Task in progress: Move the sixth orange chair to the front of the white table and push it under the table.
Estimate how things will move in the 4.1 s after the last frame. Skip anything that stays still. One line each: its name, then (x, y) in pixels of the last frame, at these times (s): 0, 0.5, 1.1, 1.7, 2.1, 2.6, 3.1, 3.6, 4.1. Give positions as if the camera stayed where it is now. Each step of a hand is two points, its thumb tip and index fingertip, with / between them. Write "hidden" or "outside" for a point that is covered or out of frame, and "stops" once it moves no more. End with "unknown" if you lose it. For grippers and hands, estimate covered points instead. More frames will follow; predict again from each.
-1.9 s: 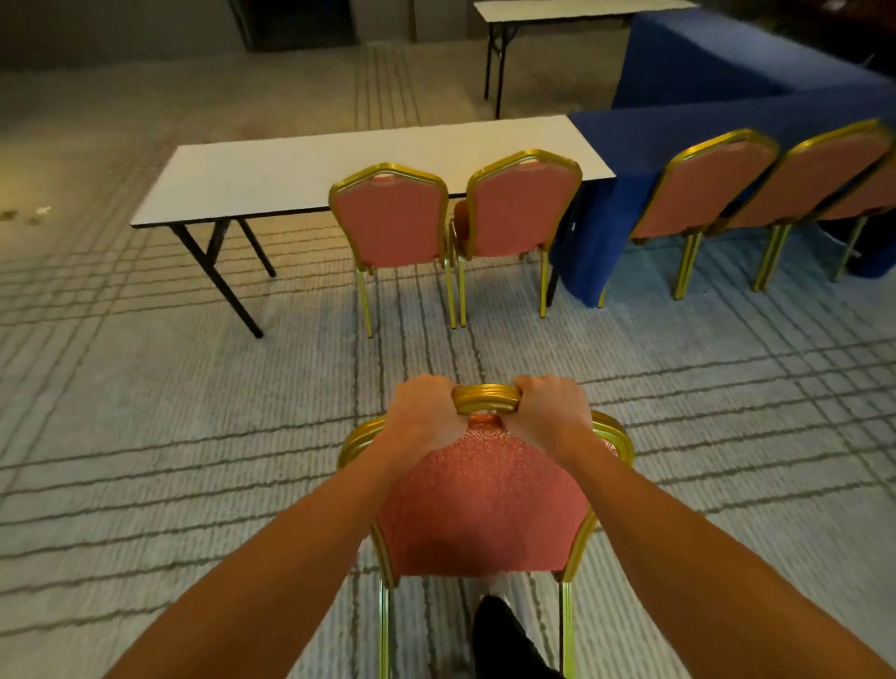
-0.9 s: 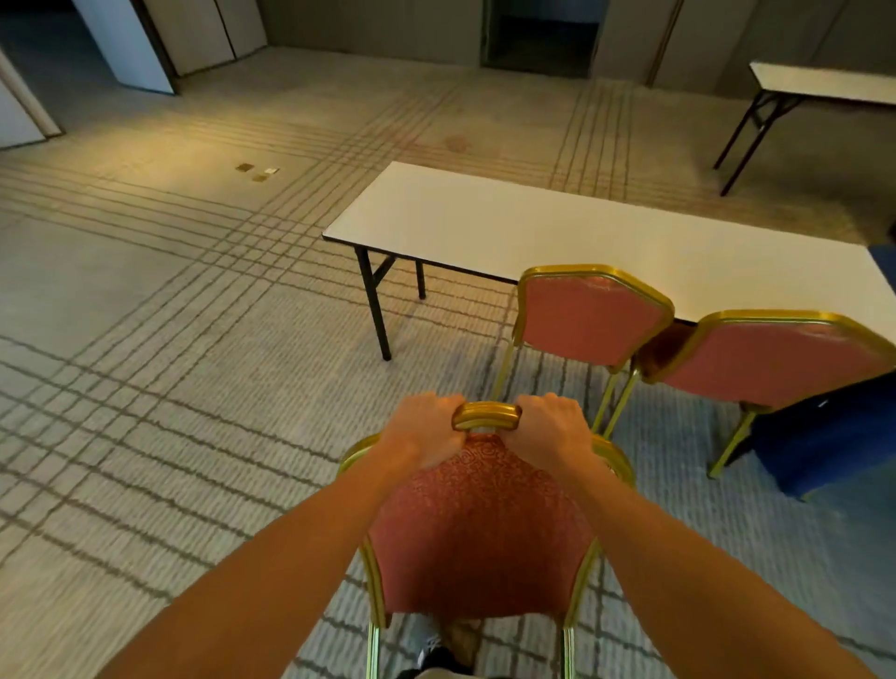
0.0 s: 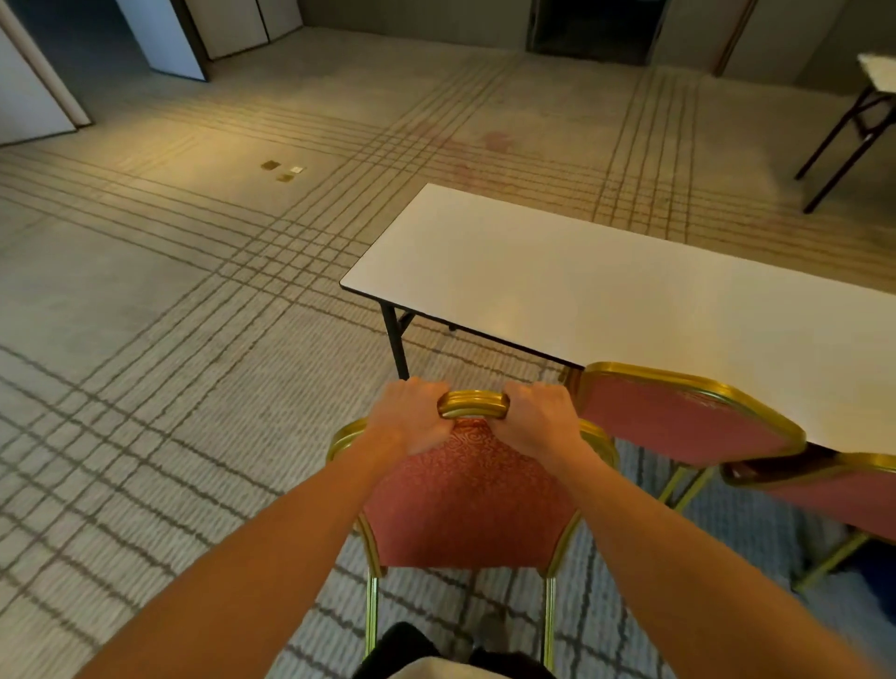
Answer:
orange chair with gold frame: (469, 497) (444, 412) (452, 355) (470, 309) (473, 308) (464, 320) (442, 368) (436, 394) (434, 410)
left hand: (450, 408)/(443, 408) (434, 322)/(427, 321) (449, 265)/(443, 264) (472, 225)/(465, 224) (475, 235)/(469, 233) (466, 251)/(463, 248) (443, 322)/(443, 322) (410, 423)/(426, 405) (401, 437)/(410, 423)
right hand: (485, 406)/(507, 402) (462, 321)/(480, 322) (474, 268)/(494, 274) (493, 228)/(512, 234) (493, 237)/(512, 241) (482, 253)/(499, 253) (442, 322)/(458, 323) (418, 420)/(427, 406) (419, 450)/(433, 428)

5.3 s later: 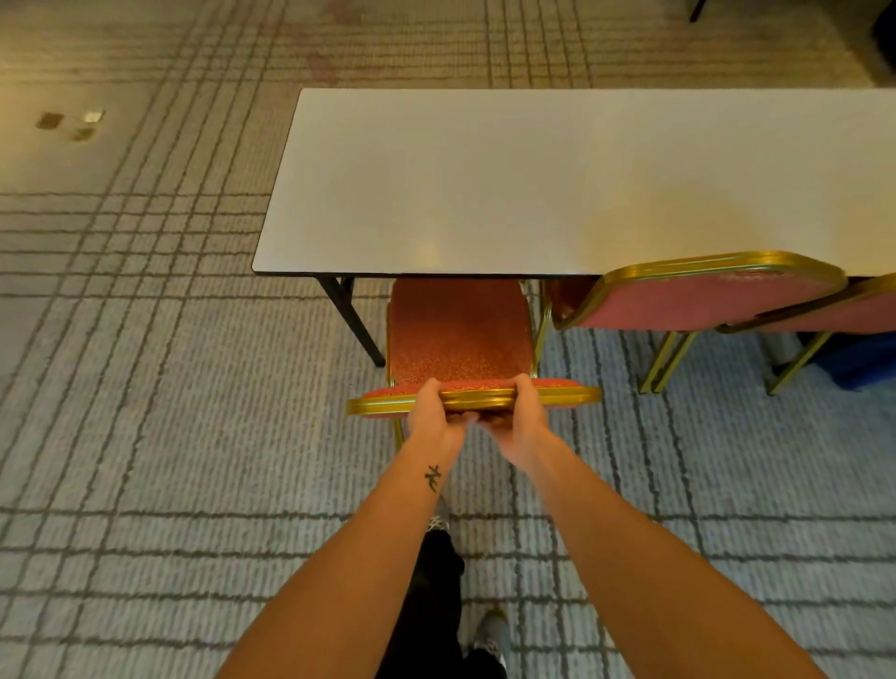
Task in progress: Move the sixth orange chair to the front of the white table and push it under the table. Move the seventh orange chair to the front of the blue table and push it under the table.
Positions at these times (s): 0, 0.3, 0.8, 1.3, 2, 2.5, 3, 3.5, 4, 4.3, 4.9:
orange chair with gold frame: (465, 364) (464, 333) (462, 290) (460, 284) (434, 295) (434, 295) hidden hidden hidden hidden hidden
left hand: (445, 382)/(450, 389) (444, 330)/(446, 337) (437, 260)/(439, 265) (435, 248)/(439, 259) (526, 268)/(536, 302) outside outside outside unknown
right hand: (502, 378)/(489, 391) (493, 325)/(486, 336) (486, 254)/(477, 266) (483, 246)/(471, 265) (604, 290)/(573, 313) outside outside unknown

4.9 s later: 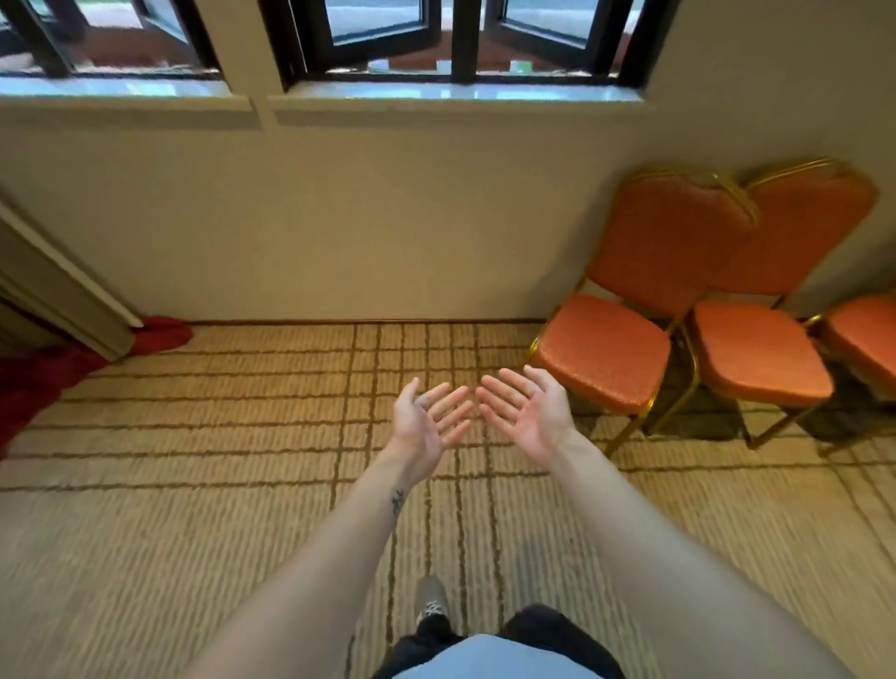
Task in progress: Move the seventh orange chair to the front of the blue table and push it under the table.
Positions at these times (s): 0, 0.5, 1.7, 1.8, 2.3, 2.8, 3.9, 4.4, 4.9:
orange chair with gold frame: (630, 308) (630, 308) (630, 308) (630, 308) (630, 308) (632, 294) (620, 310) (604, 339) (587, 361)
left hand: (421, 382)/(453, 390) (510, 285)/(535, 298) (641, 155)/(656, 173) (651, 151)/(666, 168) (667, 141)/(681, 157) (706, 144)/(710, 152) (733, 165)/(726, 172) (720, 190)/(724, 193) (703, 238)/(707, 251)
right hand: (524, 372)/(500, 375) (614, 273)/(593, 277) (687, 168)/(676, 173) (695, 165)/(683, 169) (705, 160)/(696, 163) (700, 158)/(693, 159) (704, 172)/(697, 174) (700, 187)/(686, 189) (687, 211)/(662, 214)

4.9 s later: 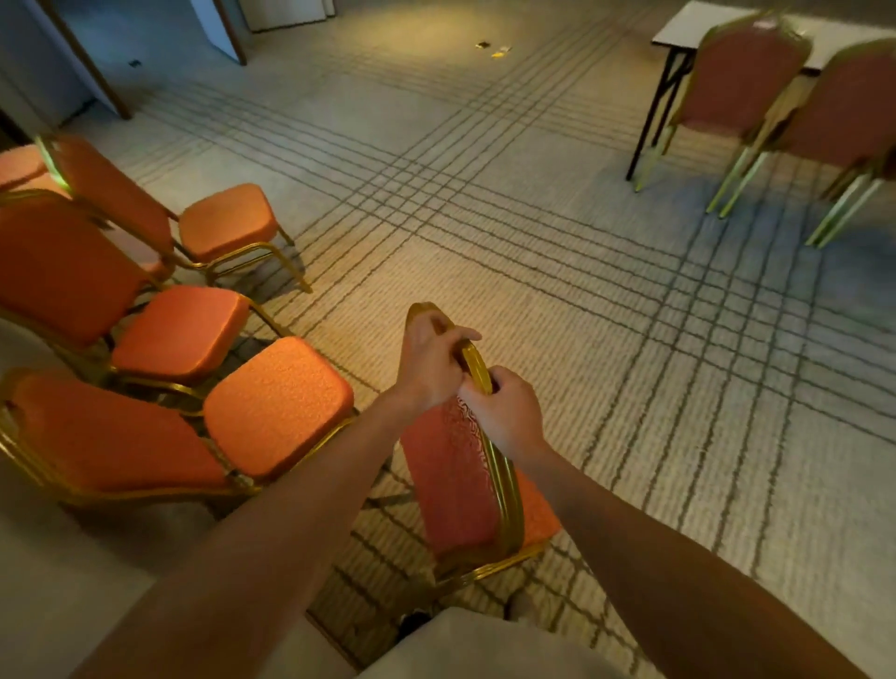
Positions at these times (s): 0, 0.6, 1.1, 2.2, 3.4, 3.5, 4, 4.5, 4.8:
orange chair with gold frame: (469, 476) (474, 455) (492, 446) (525, 440) (581, 405) (597, 402) (709, 420) (793, 465) (858, 485)
left hand: (454, 357)/(474, 341) (491, 352)/(492, 343) (505, 321)/(494, 315) (536, 318)/(530, 303) (651, 234)/(626, 230) (682, 235)/(656, 226) (878, 262)/(839, 251) outside outside
right hand: (460, 376)/(482, 402) (498, 388)/(528, 393) (519, 350)/(544, 363) (572, 328)/(595, 320) (675, 244)/(696, 262) (706, 245)/(726, 265) outside outside outside

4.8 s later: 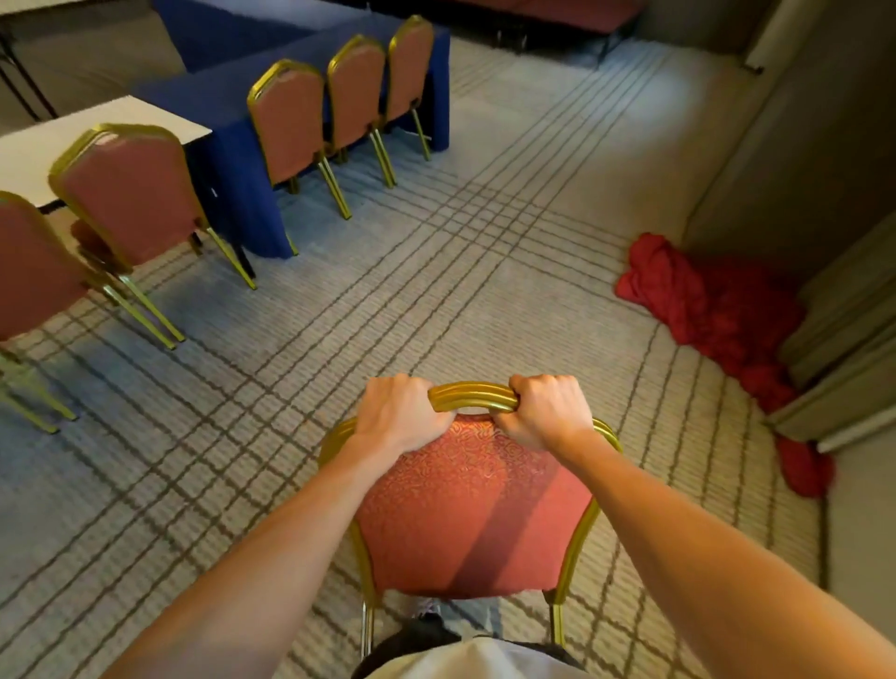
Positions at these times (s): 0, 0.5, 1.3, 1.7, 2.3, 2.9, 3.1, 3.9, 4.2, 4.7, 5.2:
orange chair with gold frame: (469, 507) (485, 341) (524, 196) (538, 142) (564, 99) (554, 67) (552, 51) (554, 18) (552, 12) outside outside
left hand: (455, 399)/(425, 405) (476, 266)/(456, 272) (517, 150)/(503, 156) (534, 106)/(520, 110) (556, 69)/(546, 72) (550, 42)/(538, 46) (550, 26)/(539, 29) outside/(541, 1) outside outside outside
right hand: (491, 404)/(516, 402) (507, 272)/(528, 278) (538, 151)/(553, 153) (552, 106)/(564, 108) (573, 68)/(580, 72) (562, 38)/(569, 44) (562, 23)/(569, 29) outside/(564, 1) outside outside outside

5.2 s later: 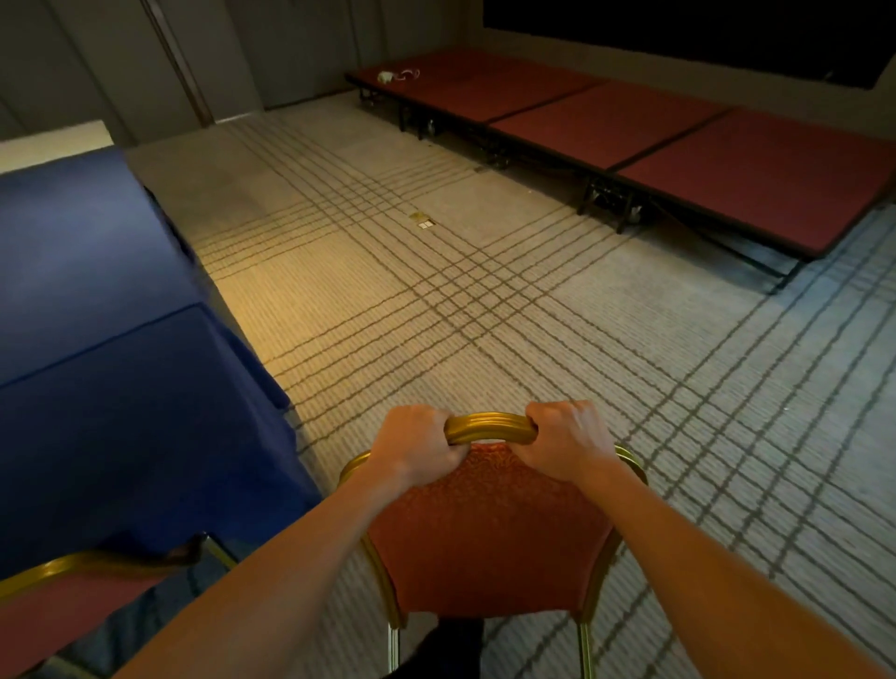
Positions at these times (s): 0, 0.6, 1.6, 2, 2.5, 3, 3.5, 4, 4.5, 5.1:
orange chair with gold frame: (491, 529) (459, 327) (371, 206) (318, 182) (259, 165) (201, 172) (150, 176) (148, 183) (167, 183) (214, 187)
left hand: (467, 432)/(445, 444) (440, 272)/(426, 281) (343, 176)/(335, 186) (291, 154)/(284, 163) (226, 146)/(223, 153) (157, 163)/(156, 171) (108, 179)/(106, 180) (114, 182)/(114, 186) (137, 184)/(138, 187) (221, 185)/(212, 192)
right hand: (511, 431)/(539, 432) (466, 273)/(486, 266) (357, 170)/(368, 169) (305, 151)/(315, 151) (238, 143)/(244, 142) (162, 155)/(164, 153) (109, 162)/(113, 160) (114, 175)/(112, 172) (136, 179)/(132, 177) (217, 179)/(208, 188)

